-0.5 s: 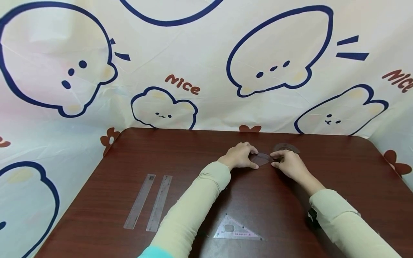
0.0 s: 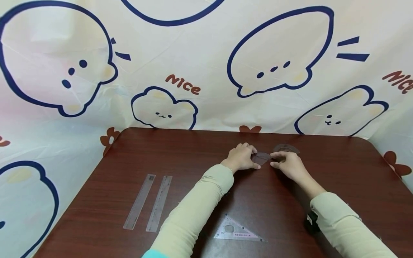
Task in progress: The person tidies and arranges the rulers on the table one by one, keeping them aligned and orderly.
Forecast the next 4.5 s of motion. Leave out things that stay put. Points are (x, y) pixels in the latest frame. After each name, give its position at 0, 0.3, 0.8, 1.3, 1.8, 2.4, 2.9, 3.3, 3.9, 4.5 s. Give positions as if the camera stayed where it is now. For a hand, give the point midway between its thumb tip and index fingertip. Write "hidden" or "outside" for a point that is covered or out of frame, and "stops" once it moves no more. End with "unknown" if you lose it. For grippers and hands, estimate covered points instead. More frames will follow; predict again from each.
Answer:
clear solid protractor: (261, 158) (261, 158) (260, 158) (260, 157) (262, 157) (264, 157) (266, 155) (269, 157) (276, 159) (281, 167)
left hand: (254, 160) (254, 160) (254, 160) (254, 159) (258, 158) (255, 158) (256, 157) (259, 155) (265, 161) (269, 167)
right hand: (267, 159) (265, 158) (264, 158) (266, 154) (267, 153) (269, 153) (272, 153) (275, 155) (283, 159) (287, 167)

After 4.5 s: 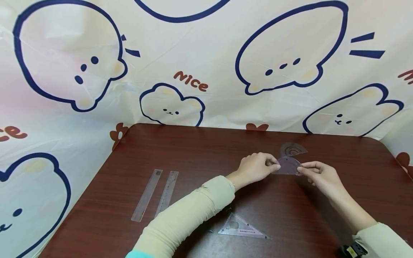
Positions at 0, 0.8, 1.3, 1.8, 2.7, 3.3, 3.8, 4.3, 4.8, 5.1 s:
clear solid protractor: (288, 166) (292, 180) (294, 189) (295, 200) (294, 218) (293, 227) (292, 229) stops
left hand: (276, 166) (279, 179) (280, 190) (283, 199) (281, 216) (279, 224) (278, 227) (277, 226) (278, 226) (278, 221)
right hand: (294, 166) (299, 181) (301, 191) (302, 201) (302, 219) (301, 228) stops

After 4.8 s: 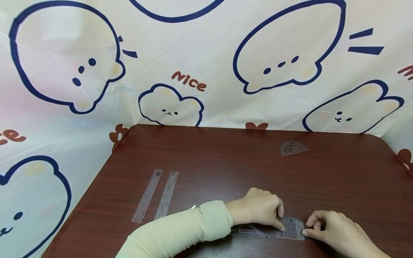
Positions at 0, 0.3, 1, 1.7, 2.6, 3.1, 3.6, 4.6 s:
left hand: (278, 225) (278, 221) (280, 200) (275, 178) (277, 162) (278, 159) (279, 155) (278, 149)
right hand: (300, 230) (300, 229) (300, 212) (302, 187) (303, 169) (303, 164) (305, 158) (306, 150)

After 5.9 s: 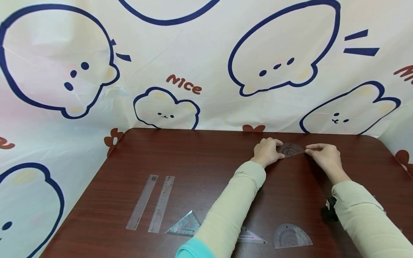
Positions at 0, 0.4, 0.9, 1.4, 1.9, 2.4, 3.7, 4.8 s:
clear protractor with arc cutouts: (290, 150) (290, 150) (289, 149) (288, 148) (289, 148) (290, 148) (302, 151) (313, 156)
left hand: (279, 149) (280, 149) (281, 150) (280, 149) (280, 149) (281, 150) (295, 146) (302, 152)
right hand: (302, 149) (301, 147) (299, 146) (299, 144) (297, 141) (298, 143) (310, 146) (322, 156)

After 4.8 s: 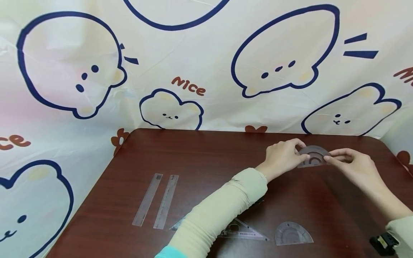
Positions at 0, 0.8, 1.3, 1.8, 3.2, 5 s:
clear protractor with arc cutouts: (314, 156) (313, 167) (316, 173) (326, 181) (336, 210) (338, 233)
left hand: (303, 152) (303, 163) (306, 168) (316, 177) (326, 205) (327, 226)
right hand: (323, 156) (323, 166) (326, 172) (339, 178) (346, 202) unknown

